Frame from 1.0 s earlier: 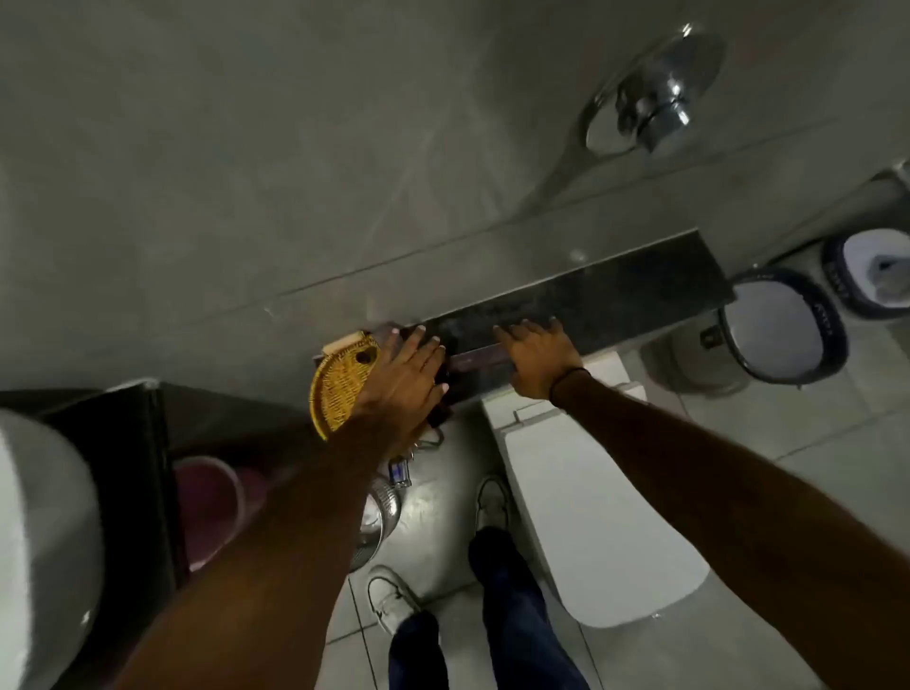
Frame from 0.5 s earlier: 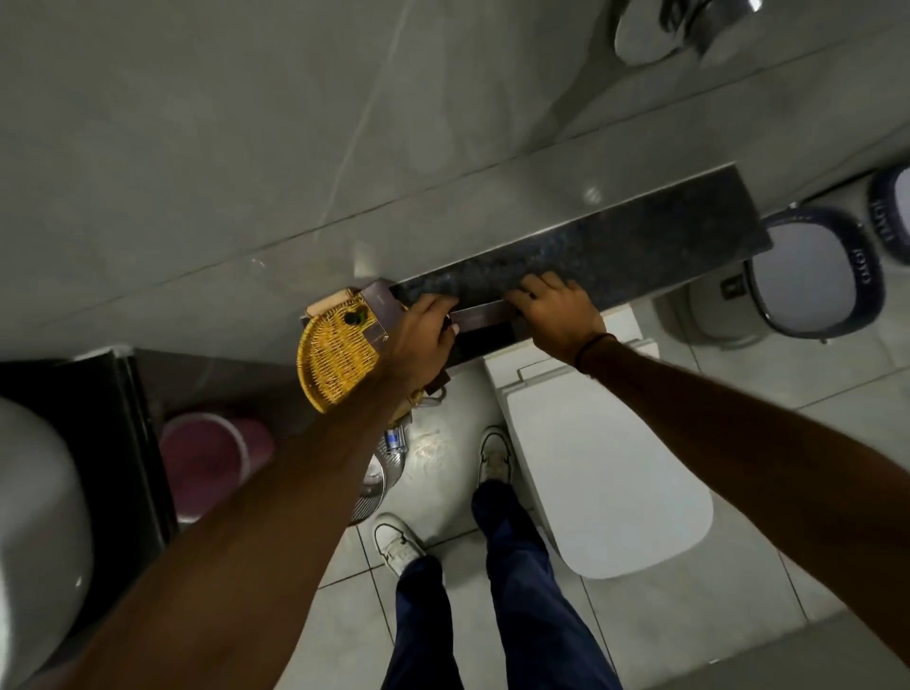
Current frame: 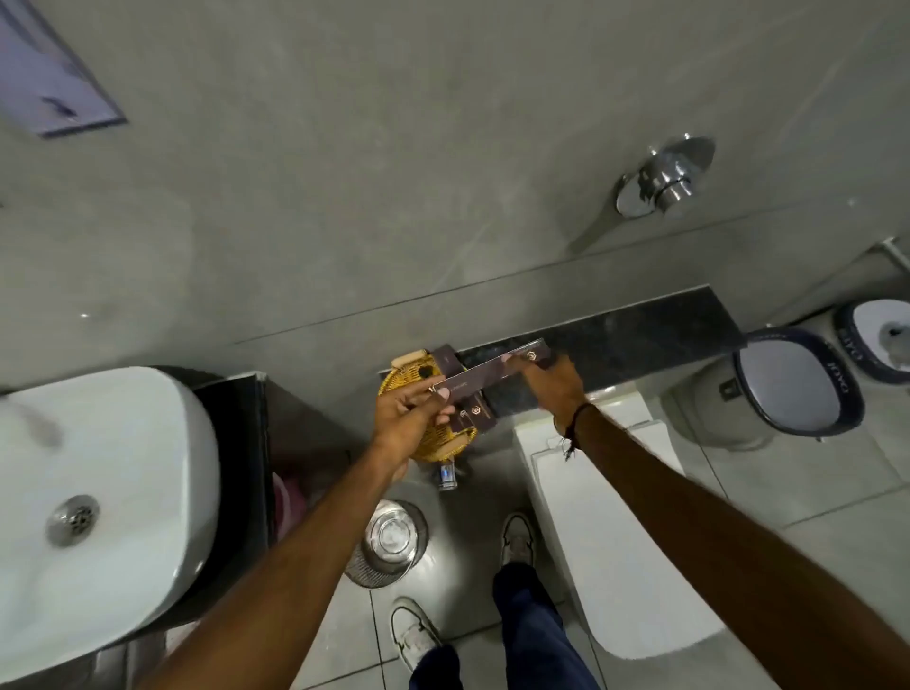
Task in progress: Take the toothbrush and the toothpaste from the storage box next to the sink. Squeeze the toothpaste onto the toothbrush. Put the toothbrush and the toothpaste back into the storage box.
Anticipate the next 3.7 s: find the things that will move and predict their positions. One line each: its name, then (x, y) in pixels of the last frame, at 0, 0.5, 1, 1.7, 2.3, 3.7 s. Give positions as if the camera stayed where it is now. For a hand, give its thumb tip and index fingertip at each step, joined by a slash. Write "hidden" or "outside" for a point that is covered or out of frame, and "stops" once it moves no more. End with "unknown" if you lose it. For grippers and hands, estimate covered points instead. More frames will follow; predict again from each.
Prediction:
long brown cardboard box: (481, 376) (396, 389) (166, 440) (334, 439) (267, 634) hidden
white toothbrush: hidden hidden hidden (235, 373) (260, 442) (382, 398)
small toothpaste tube with red cap: hidden hidden (278, 457) (226, 426) (239, 484) (377, 412)
left hand: (446, 398)/(443, 382) (341, 454)/(352, 419) (254, 420)/(293, 424) (208, 389)/(215, 431) (234, 448)/(219, 494) (377, 392)/(362, 400)
right hand: (505, 361)/(532, 356) (416, 361)/(429, 357) (211, 391)/(254, 341) (321, 403)/(330, 395) (316, 472)/(343, 442) (393, 407)/(398, 403)

